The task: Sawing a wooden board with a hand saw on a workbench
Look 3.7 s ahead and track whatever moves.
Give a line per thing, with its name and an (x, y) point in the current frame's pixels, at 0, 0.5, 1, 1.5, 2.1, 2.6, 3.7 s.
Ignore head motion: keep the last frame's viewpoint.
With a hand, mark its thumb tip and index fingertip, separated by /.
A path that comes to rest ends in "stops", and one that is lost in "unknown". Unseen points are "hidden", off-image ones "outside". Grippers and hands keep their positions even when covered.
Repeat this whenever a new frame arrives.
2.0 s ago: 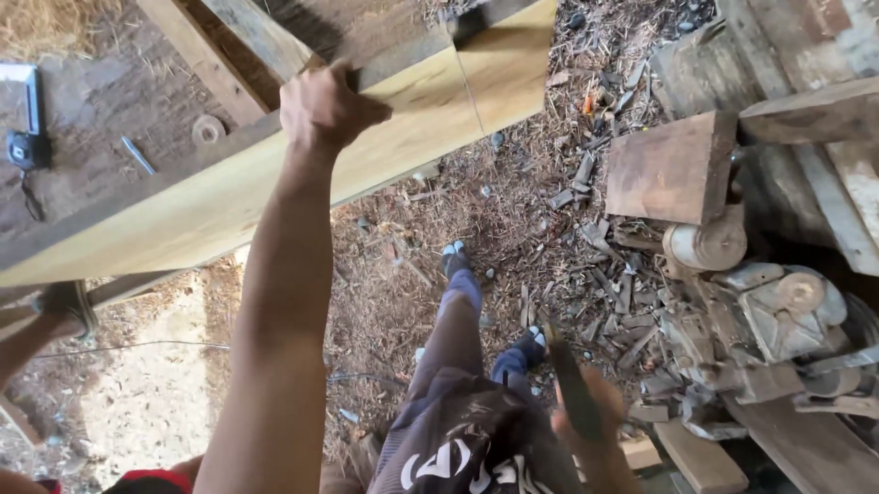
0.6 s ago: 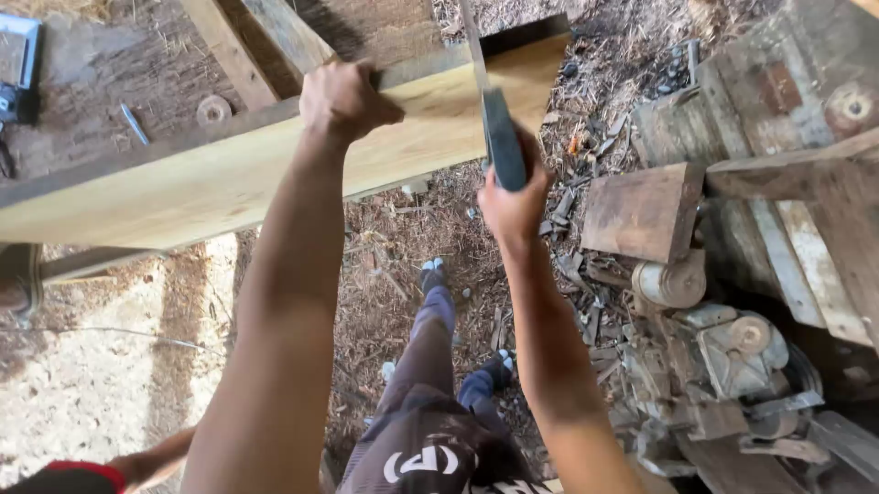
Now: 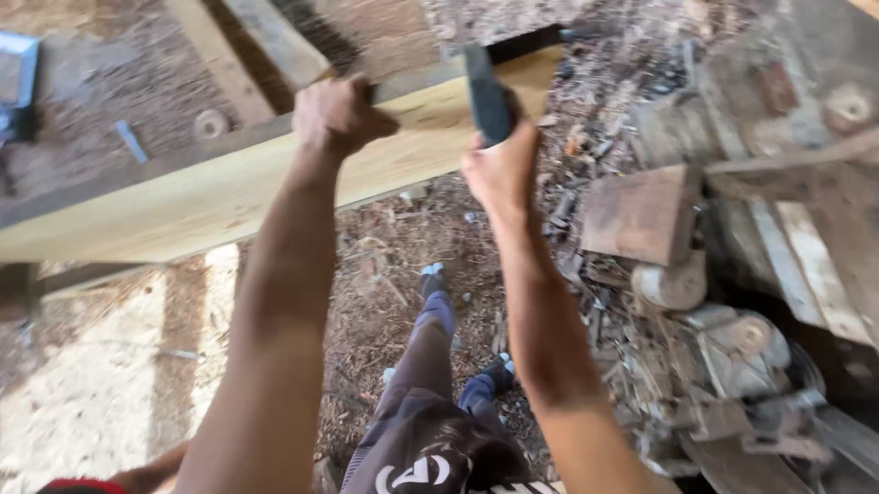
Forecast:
hand saw with dark handle: (478, 69) (500, 161) (510, 298) (494, 148) (484, 116) (481, 103) (520, 289)
right hand: (482, 139)/(494, 95) (515, 255)/(532, 226) (533, 376)/(527, 360) (505, 241)/(509, 200) (490, 218)/(502, 171) (493, 198)/(502, 149) (538, 378)/(553, 352)

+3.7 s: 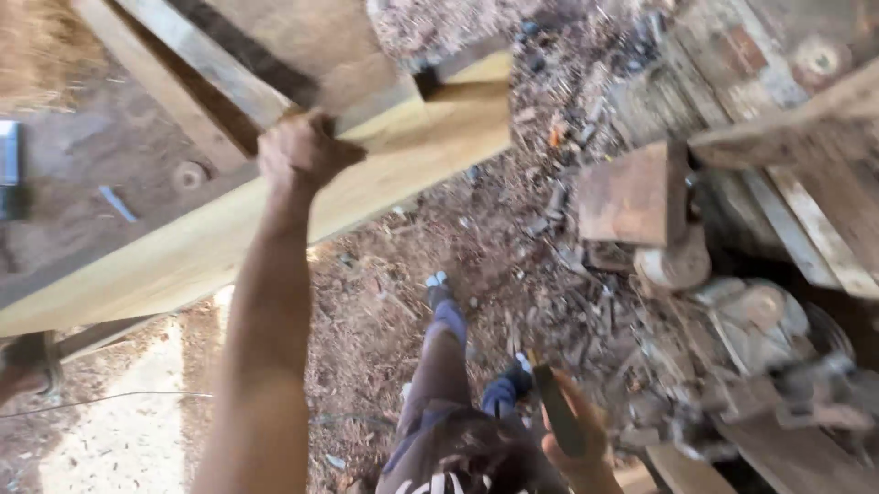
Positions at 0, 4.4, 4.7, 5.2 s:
hand saw with dark handle: (511, 309) (429, 86) (392, 127) (478, 251)
left hand: (371, 153)/(337, 146) (388, 119)/(381, 119) (385, 116)/(383, 135) (405, 149)/(383, 124)
right hand: (542, 397)/(552, 369) (479, 241)/(498, 196) (440, 194)/(438, 146) (517, 344)/(515, 325)

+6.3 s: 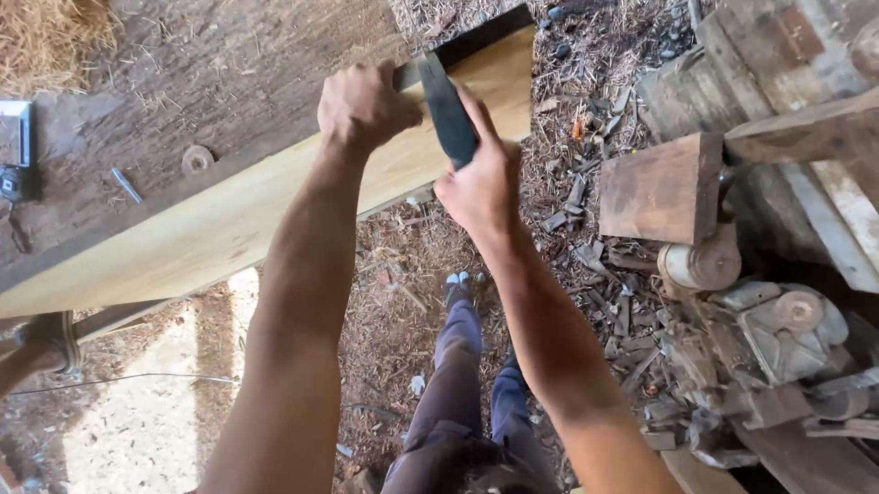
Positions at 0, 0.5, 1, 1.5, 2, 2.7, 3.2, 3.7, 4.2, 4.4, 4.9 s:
hand saw with dark handle: (431, 75) (480, 190) (515, 298) (472, 186) (432, 83) (427, 77) (502, 253) (485, 200) (432, 74) (483, 199) (430, 75)
left hand: (408, 110)/(393, 103) (412, 107)/(392, 104) (415, 116)/(415, 88) (418, 122)/(401, 101) (419, 111)/(397, 101) (422, 110)/(396, 104) (412, 114)/(402, 105) (421, 124)/(405, 103) (415, 113)/(395, 95) stops
right hand: (456, 168)/(472, 105) (519, 317)/(525, 301) (553, 410)/(559, 383) (502, 291)/(514, 249) (444, 176)/(466, 124) (449, 174)/(460, 117) (550, 414)/(556, 369) (531, 325)/(525, 300) (459, 166)/(460, 121) (524, 326)/(523, 285) (459, 175)/(460, 131)

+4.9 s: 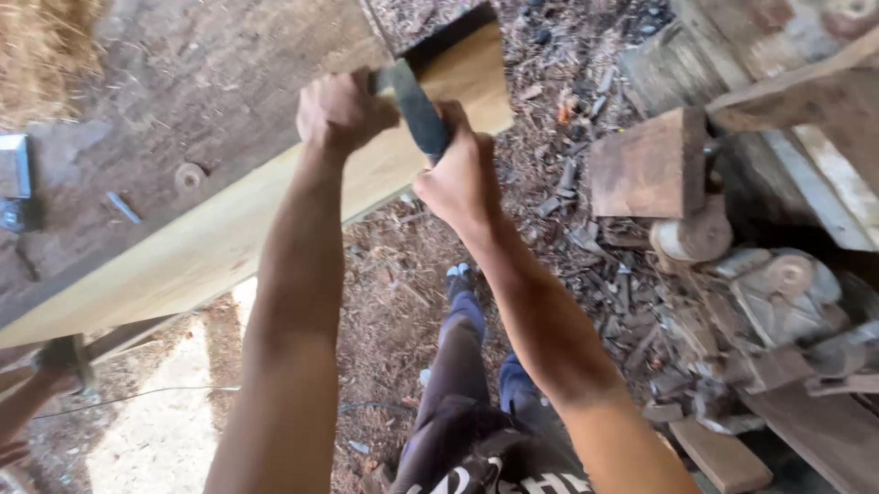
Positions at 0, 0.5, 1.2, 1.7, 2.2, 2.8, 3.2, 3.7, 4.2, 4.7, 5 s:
hand saw with dark handle: (404, 75) (468, 192) (490, 219) (493, 236) (420, 79) (406, 66) (508, 258) (423, 106) (444, 110) (514, 265) (426, 103)
right hand: (440, 169)/(437, 127) (511, 294)/(516, 263) (527, 333)/(540, 297) (537, 350)/(539, 346) (462, 178)/(462, 135) (445, 156)/(449, 126) (558, 394)/(569, 361) (463, 188)/(460, 167) (490, 214)/(489, 188) (574, 406)/(579, 375) (459, 174)/(458, 152)

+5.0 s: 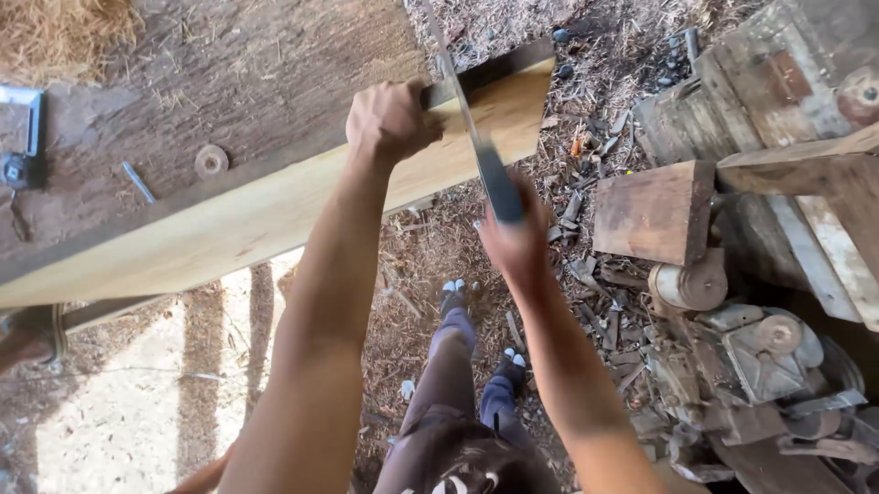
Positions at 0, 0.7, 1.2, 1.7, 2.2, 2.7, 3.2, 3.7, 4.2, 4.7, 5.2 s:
hand saw with dark handle: (472, 130) (473, 142) (528, 315) (474, 134) (469, 126) (523, 279) (496, 203) (498, 211) (509, 250) (473, 132) (525, 300)
right hand: (494, 202)/(498, 182) (499, 232)/(507, 194) (577, 444)/(577, 408) (497, 232)/(496, 192) (495, 220)/(493, 204) (569, 425)/(569, 415) (514, 291)/(520, 270) (527, 320)/(532, 315) (541, 376)/(546, 367) (493, 218)/(499, 213) (571, 452)/(572, 422)

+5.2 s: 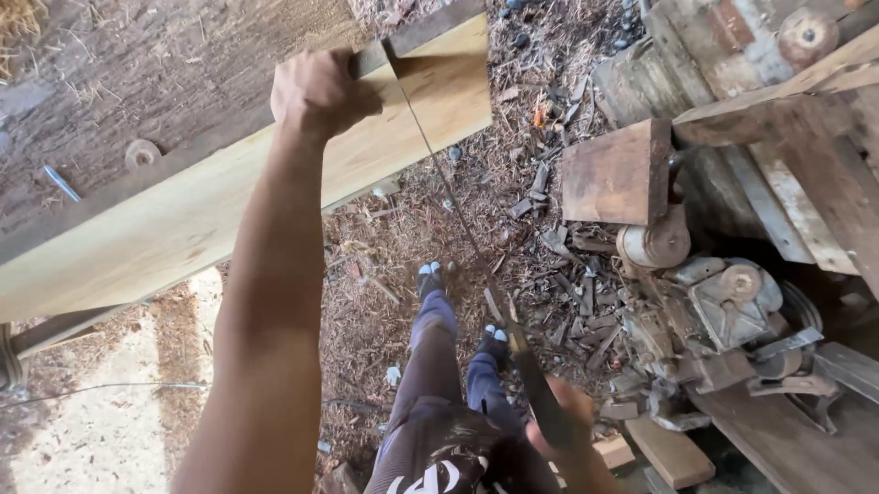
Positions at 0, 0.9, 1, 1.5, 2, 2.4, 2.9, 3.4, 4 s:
hand saw with dark handle: (483, 268) (483, 268) (467, 231) (436, 170) (415, 129) (436, 170) (407, 110) (466, 239) (394, 80)
left hand: (376, 103)/(358, 86) (376, 102)/(354, 88) (364, 97)/(351, 86) (377, 106)/(351, 85) (359, 94)/(345, 92) (379, 110)/(351, 89) (362, 95)/(347, 89) (370, 102)/(356, 81) (370, 105)/(342, 89)
right hand: (538, 412)/(537, 383) (537, 435)/(542, 397) (513, 359)/(517, 334) (477, 288)/(477, 265) (458, 237)/(460, 223) (481, 304)/(483, 288) (441, 188)/(437, 184) (520, 369)/(523, 352) (436, 186)/(431, 181)

